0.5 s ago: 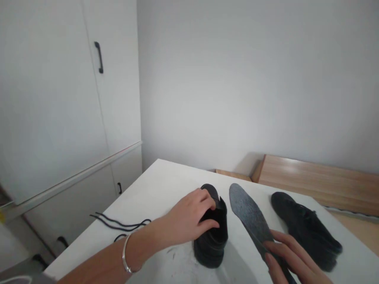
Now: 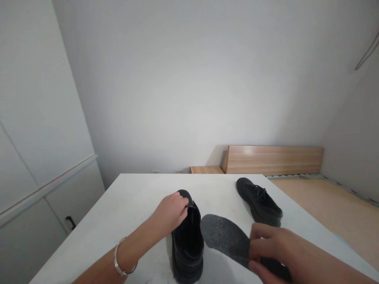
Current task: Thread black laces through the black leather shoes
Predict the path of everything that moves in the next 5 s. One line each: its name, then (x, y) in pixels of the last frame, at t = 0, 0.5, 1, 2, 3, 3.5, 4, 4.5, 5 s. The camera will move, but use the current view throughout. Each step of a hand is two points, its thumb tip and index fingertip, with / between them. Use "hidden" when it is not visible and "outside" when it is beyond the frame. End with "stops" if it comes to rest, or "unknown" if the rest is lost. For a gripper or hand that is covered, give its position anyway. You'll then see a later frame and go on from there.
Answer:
black leather shoe: (187, 238) (197, 244) (198, 250) (200, 251) (197, 234) (193, 241) stops
dark gray insole: (240, 245) (202, 237) hidden hidden hidden hidden hidden (199, 256) (199, 256)
black shoelace: outside outside outside outside (78, 283) (99, 278) (171, 272) (177, 246) (177, 209)
left hand: (185, 210)/(185, 215) (191, 213)/(189, 218) (193, 213)/(193, 219) (192, 212)/(192, 221) unknown
right hand: (252, 260)/(252, 283) (214, 242)/(219, 250) (199, 229)/(195, 233) (200, 242)/(189, 235) (210, 219)/(195, 210) (202, 231)/(194, 235) (187, 224)/(184, 234) (242, 185)/(241, 185) (246, 186)/(242, 185)

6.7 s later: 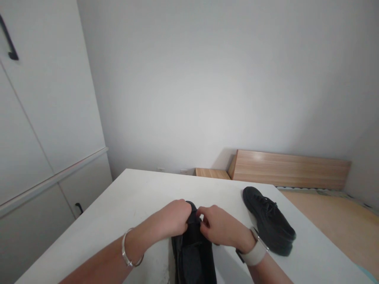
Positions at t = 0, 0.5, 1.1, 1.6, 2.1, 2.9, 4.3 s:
black leather shoe: (193, 245) (193, 254) (193, 254) (193, 255) (193, 255) (195, 253) (196, 253)
black shoelace: (195, 219) (196, 211) (202, 209) (201, 210) (207, 211) (193, 199) (201, 228)
left hand: (184, 223)/(187, 229) (190, 207)/(192, 210) (205, 170)/(209, 176) (196, 223)/(189, 220) (203, 215)/(196, 219) (197, 203)/(206, 221) (136, 156)/(140, 162)
right hand: (205, 224)/(197, 222) (200, 208)/(196, 211) (206, 186)/(214, 187) (212, 183)/(212, 160) (227, 164)/(226, 154) (191, 125)/(177, 123) (299, 178)/(296, 175)

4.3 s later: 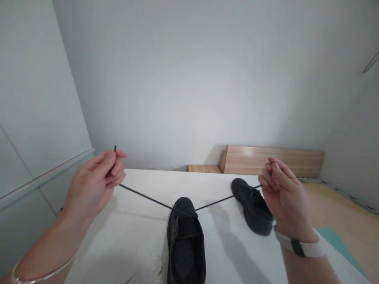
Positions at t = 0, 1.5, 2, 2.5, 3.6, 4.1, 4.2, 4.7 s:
black shoelace: (187, 213) (186, 217) (189, 215) (195, 217) (193, 213) (186, 220) (184, 220) (183, 227)
left hand: (121, 152)/(127, 157) (173, 222)/(177, 225) (181, 225)/(181, 230) (187, 193)/(190, 200) (196, 189)/(205, 191) (140, 200)/(142, 206) (127, 208)/(130, 213) unknown
right hand: (271, 164)/(270, 161) (202, 220)/(196, 220) (203, 224)/(193, 226) (199, 199)/(196, 202) (190, 192)/(187, 186) (246, 202)/(244, 211) (258, 210)/(258, 220) (261, 216)/(260, 220)

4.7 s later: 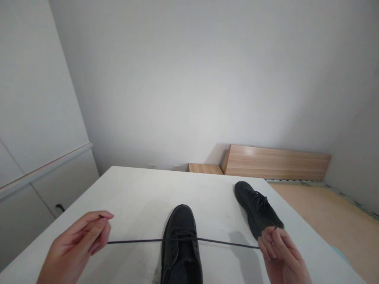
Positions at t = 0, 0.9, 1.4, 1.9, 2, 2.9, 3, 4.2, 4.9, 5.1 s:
black leather shoe: (181, 245) (181, 245) (182, 250) (184, 252) (184, 252) (177, 256) stops
black shoelace: (182, 237) (186, 233) (188, 231) (188, 237) (186, 235) (183, 254) (181, 253) (179, 244) (183, 241) (182, 241)
right hand: (273, 232)/(271, 235) (207, 242)/(202, 251) (207, 243)/(198, 250) (206, 249)/(189, 232) (202, 250)/(187, 235) (222, 213)/(215, 218) (204, 222)/(196, 228) (225, 229)/(223, 232) (204, 250)/(196, 259) (202, 251)/(193, 262)

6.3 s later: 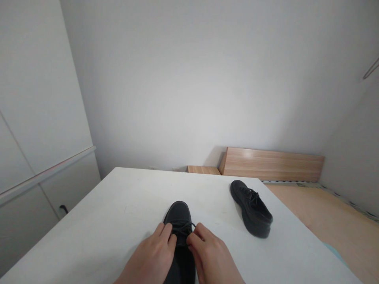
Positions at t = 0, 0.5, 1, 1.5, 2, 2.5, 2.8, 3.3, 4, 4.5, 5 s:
black leather shoe: (180, 242) (177, 253) stops
black shoelace: (182, 228) (186, 234) (179, 226) (180, 229) (181, 231) (179, 236) (186, 236) (184, 236) (186, 239) (185, 234) (180, 235)
left hand: (160, 243)/(173, 242) (177, 231)/(183, 242) (181, 228)/(184, 221) (181, 241)/(185, 248) (178, 247)/(186, 244) (165, 239)/(165, 245) (181, 231)/(178, 235) (181, 236)/(184, 241) (175, 243)/(184, 248) (178, 233)/(188, 241) (177, 235)/(181, 236)
right hand: (198, 248)/(187, 250) (195, 239)/(185, 244) (181, 231)/(181, 234) (173, 247)/(166, 244) (184, 232)/(172, 231) (202, 232)/(197, 239) (202, 237)/(197, 241) (190, 235)/(182, 231) (194, 242)/(185, 242) (185, 233)/(180, 234) (186, 238)/(182, 239)

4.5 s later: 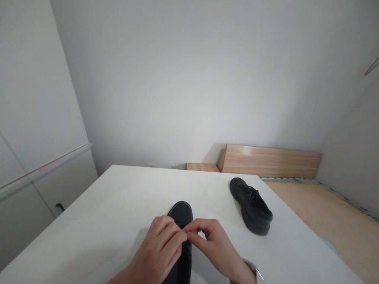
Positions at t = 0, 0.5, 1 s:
left hand: (178, 234)/(188, 242) (176, 235)/(181, 237) (174, 234)/(184, 240)

